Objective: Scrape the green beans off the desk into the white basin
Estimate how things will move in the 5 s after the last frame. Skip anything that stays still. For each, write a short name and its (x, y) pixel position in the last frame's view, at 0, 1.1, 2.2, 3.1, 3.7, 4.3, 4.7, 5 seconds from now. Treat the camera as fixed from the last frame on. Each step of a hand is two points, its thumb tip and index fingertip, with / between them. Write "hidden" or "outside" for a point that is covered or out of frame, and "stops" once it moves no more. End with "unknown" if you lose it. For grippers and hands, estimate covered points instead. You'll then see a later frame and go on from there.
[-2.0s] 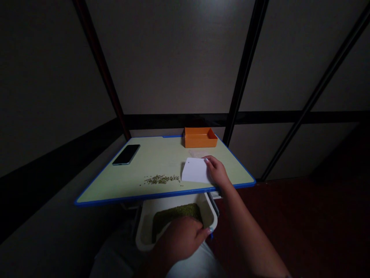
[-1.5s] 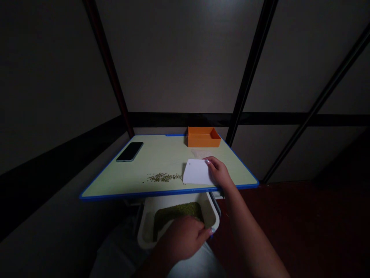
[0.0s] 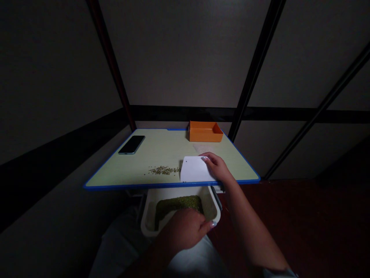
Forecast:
white plastic scraper: (194, 169) (197, 166) (192, 165) (191, 163) (189, 165) (188, 165) (185, 165) (184, 166)
right hand: (203, 158)/(200, 158) (207, 156)/(204, 156) (202, 156)/(199, 156) (202, 155)/(199, 155) (199, 155)/(197, 156) (199, 156)/(196, 156) (195, 156)/(192, 156) (194, 156)/(192, 157)

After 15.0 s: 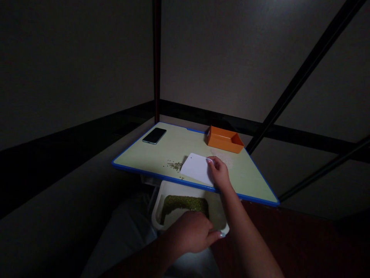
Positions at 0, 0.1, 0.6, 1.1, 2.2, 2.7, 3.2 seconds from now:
left hand: (221, 235)/(209, 237) (221, 235)/(209, 237) (220, 231)/(210, 236) (219, 231)/(208, 237) (219, 230)/(208, 237) (217, 227)/(208, 232) (215, 219)/(209, 224)

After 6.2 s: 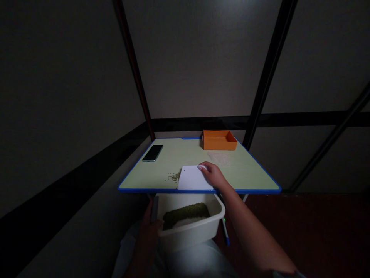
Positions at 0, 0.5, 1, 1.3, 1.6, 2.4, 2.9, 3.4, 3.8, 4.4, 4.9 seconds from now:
white plastic scraper: (193, 178) (191, 173) (190, 173) (189, 174) (188, 175) (195, 164) (209, 162) (205, 166) stops
left hand: (160, 218)/(152, 201) (162, 222)/(155, 199) (162, 222)/(156, 199) (162, 222)/(156, 199) (162, 222)/(157, 199) (159, 219)/(154, 199) (158, 218)/(155, 198) (160, 221)/(165, 211) (160, 219)/(163, 218) stops
right hand: (200, 166)/(198, 168) (199, 162)/(199, 164) (199, 163)/(198, 164) (197, 163)/(197, 165) (195, 165)/(194, 166) (208, 158)/(207, 160) (220, 157)/(218, 159) (216, 161)/(212, 159) (213, 162)/(210, 162) (209, 166)/(208, 163) (211, 165)/(211, 159)

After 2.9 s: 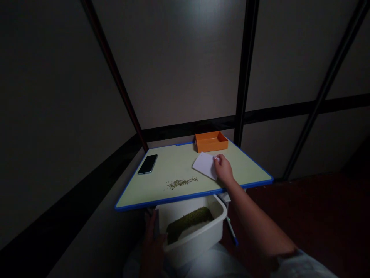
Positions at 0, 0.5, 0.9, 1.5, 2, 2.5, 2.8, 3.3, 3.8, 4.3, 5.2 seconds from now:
white plastic scraper: (205, 165) (202, 170) (201, 171) (200, 171) (202, 170) (200, 173) (199, 174) (198, 175) (200, 172) (199, 178) (202, 171)
left hand: (162, 232)/(156, 211) (164, 234)/(169, 223) (164, 232)/(168, 231) (164, 231)/(166, 232) stops
right hand: (214, 158)/(213, 161) (211, 163)/(207, 161) (209, 164)/(206, 164) (205, 168)/(204, 166) (208, 167)/(207, 161) (204, 171)/(203, 163) (203, 172)/(202, 164) (203, 173)/(201, 165) (207, 167)/(205, 162) (203, 173)/(200, 167) (210, 165)/(207, 161)

